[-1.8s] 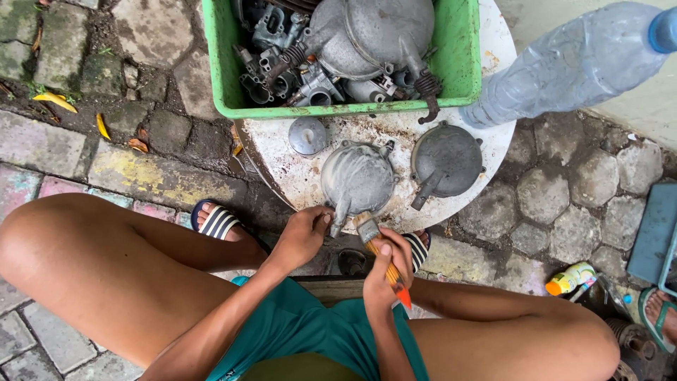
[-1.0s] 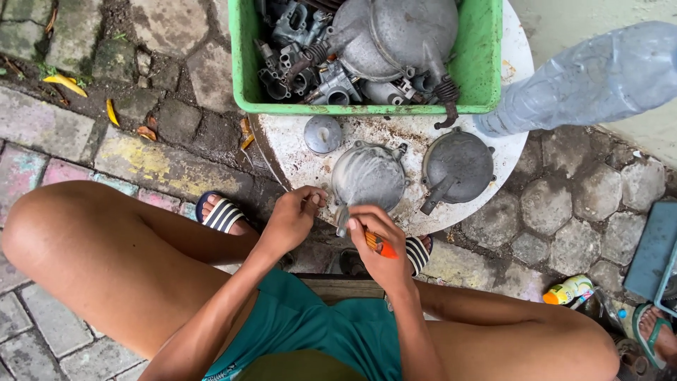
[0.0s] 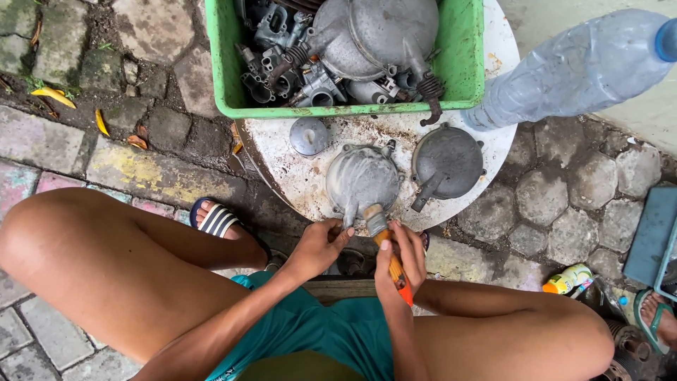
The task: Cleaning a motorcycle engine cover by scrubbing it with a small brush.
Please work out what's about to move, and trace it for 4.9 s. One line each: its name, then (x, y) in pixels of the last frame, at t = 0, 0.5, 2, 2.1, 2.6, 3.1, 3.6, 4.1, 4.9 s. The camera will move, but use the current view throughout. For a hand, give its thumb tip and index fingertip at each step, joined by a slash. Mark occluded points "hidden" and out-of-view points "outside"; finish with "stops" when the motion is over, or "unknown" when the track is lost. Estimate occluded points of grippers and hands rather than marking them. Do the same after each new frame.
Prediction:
small brush with orange handle: (388, 252) (390, 267) (406, 239) (409, 231) (415, 203) (428, 183) (416, 166) (402, 154) (390, 150)
left hand: (349, 228)/(345, 229) (353, 224)/(341, 246) (327, 228)/(321, 218) (331, 230)/(322, 218) (331, 226)/(323, 218) (334, 227)/(325, 218) (340, 231)/(331, 223) (348, 242)/(337, 233) (348, 245)/(339, 234)
right hand: (389, 240)/(393, 222) (389, 259)/(395, 242) (408, 227)/(408, 213) (411, 221)/(413, 205) (410, 190)/(411, 176) (412, 167)/(406, 158) (410, 151)/(400, 143) (397, 140)/(384, 150) (382, 131)/(374, 142)

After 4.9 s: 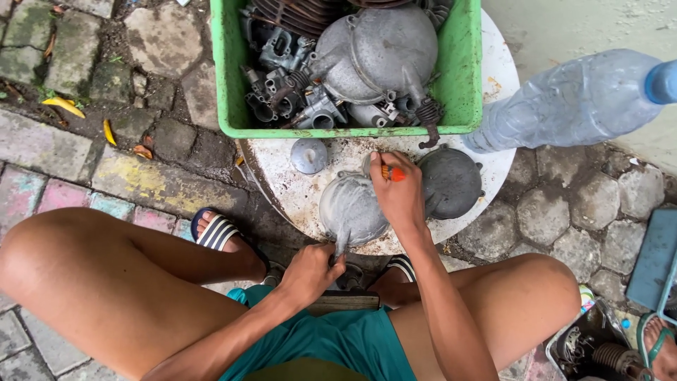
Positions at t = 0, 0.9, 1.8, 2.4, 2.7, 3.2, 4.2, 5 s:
small brush with orange handle: (386, 171) (362, 197) (331, 207) (323, 226) (331, 230) (346, 234) (338, 229) (378, 231)
left hand: (343, 262)/(335, 250) (346, 256)/(335, 252) (346, 255)/(334, 252) (343, 258)/(331, 269) (343, 258)/(330, 271) (344, 256)/(329, 271) (346, 256)/(332, 265) (343, 258)/(333, 257)
right hand: (378, 153)/(371, 163) (353, 182)/(342, 187) (309, 203)/(324, 206) (308, 217)/(326, 235) (317, 223)/(337, 241) (322, 222)/(335, 234) (319, 221)/(329, 238) (359, 215)/(367, 239)

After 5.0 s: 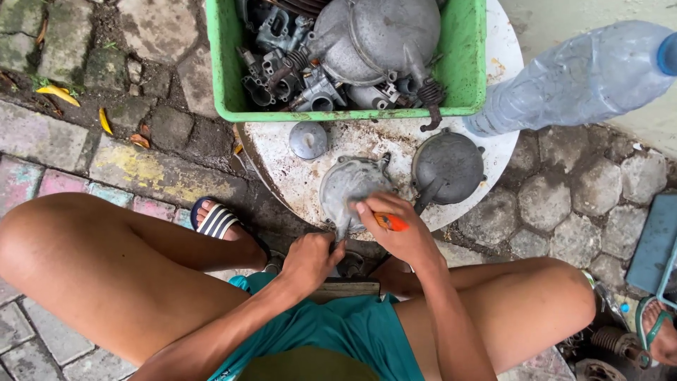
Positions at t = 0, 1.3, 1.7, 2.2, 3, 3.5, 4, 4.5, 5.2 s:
small brush with orange handle: (379, 217) (387, 242) (396, 234) (393, 233) (395, 234) (389, 239) (390, 246) (396, 232) (389, 262)
left hand: (343, 246)/(333, 245) (338, 251)/(329, 258) (342, 252)/(334, 243) (353, 276)/(346, 236) (349, 266)/(340, 228) (334, 248)/(333, 238) (339, 248)/(335, 235) (336, 249)/(338, 236) (338, 238)/(334, 235)
right hand: (360, 200)/(368, 225) (374, 230)/(364, 238) (383, 222)/(373, 220) (381, 225)/(372, 218) (386, 222)/(375, 217) (380, 227)/(368, 227) (374, 234)/(367, 237) (381, 219)/(376, 223) (382, 249)/(372, 243)

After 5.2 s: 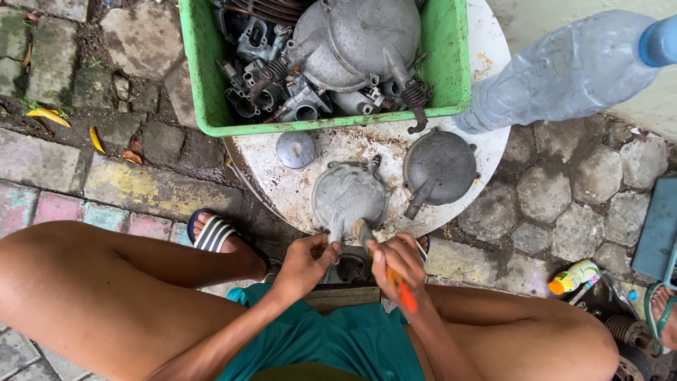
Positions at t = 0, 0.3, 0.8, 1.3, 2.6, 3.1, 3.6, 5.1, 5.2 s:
small brush with orange handle: (386, 267) (389, 273) (417, 248) (412, 231) (359, 205) (360, 206) (364, 194) (389, 212) (383, 220)
left hand: (334, 243)/(331, 241) (338, 237)/(338, 237) (334, 237)/(339, 245) (333, 243)/(336, 257) (333, 250)/(333, 244) stops
right hand: (378, 253)/(368, 247) (383, 266)/(374, 255) (419, 236)/(410, 232) (406, 215)/(397, 211) (346, 194)/(340, 181) (340, 192)/(333, 194) (353, 183)/(346, 175) (375, 196)/(363, 195) (364, 207)/(359, 216)

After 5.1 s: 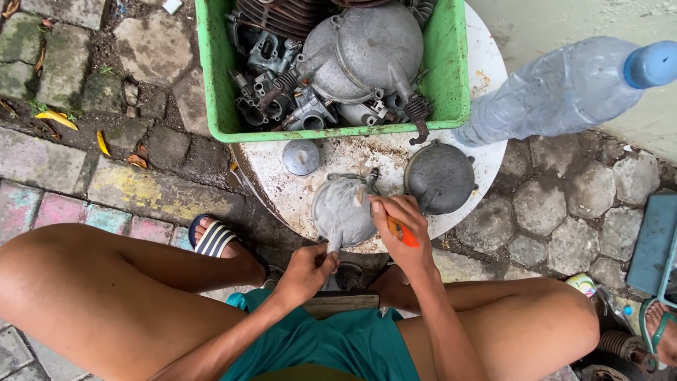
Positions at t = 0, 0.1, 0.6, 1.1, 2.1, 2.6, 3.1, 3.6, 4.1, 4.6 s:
small brush with orange handle: (389, 219) (383, 226) (388, 233) (394, 223) (381, 226) (372, 223) (375, 186) (375, 173) (372, 186) (354, 209)
right hand: (376, 203)/(364, 202) (365, 213)/(361, 222) (373, 215)/(369, 230) (384, 207)/(376, 220) (369, 216)/(364, 224) (352, 211)/(345, 205) (355, 175)/(358, 180) (355, 161)/(364, 185) (367, 172)/(357, 181) (344, 201)/(334, 194)

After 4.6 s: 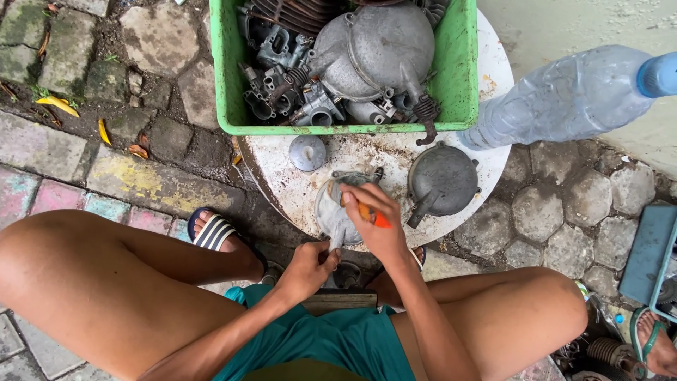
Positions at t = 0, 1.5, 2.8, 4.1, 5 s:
small brush with orange handle: (360, 206) (398, 220) (418, 208) (411, 194) (403, 190)
right hand: (350, 198)/(341, 190) (385, 206)/(375, 221) (412, 194)/(400, 193) (407, 177)/(395, 172) (394, 175)/(383, 172)

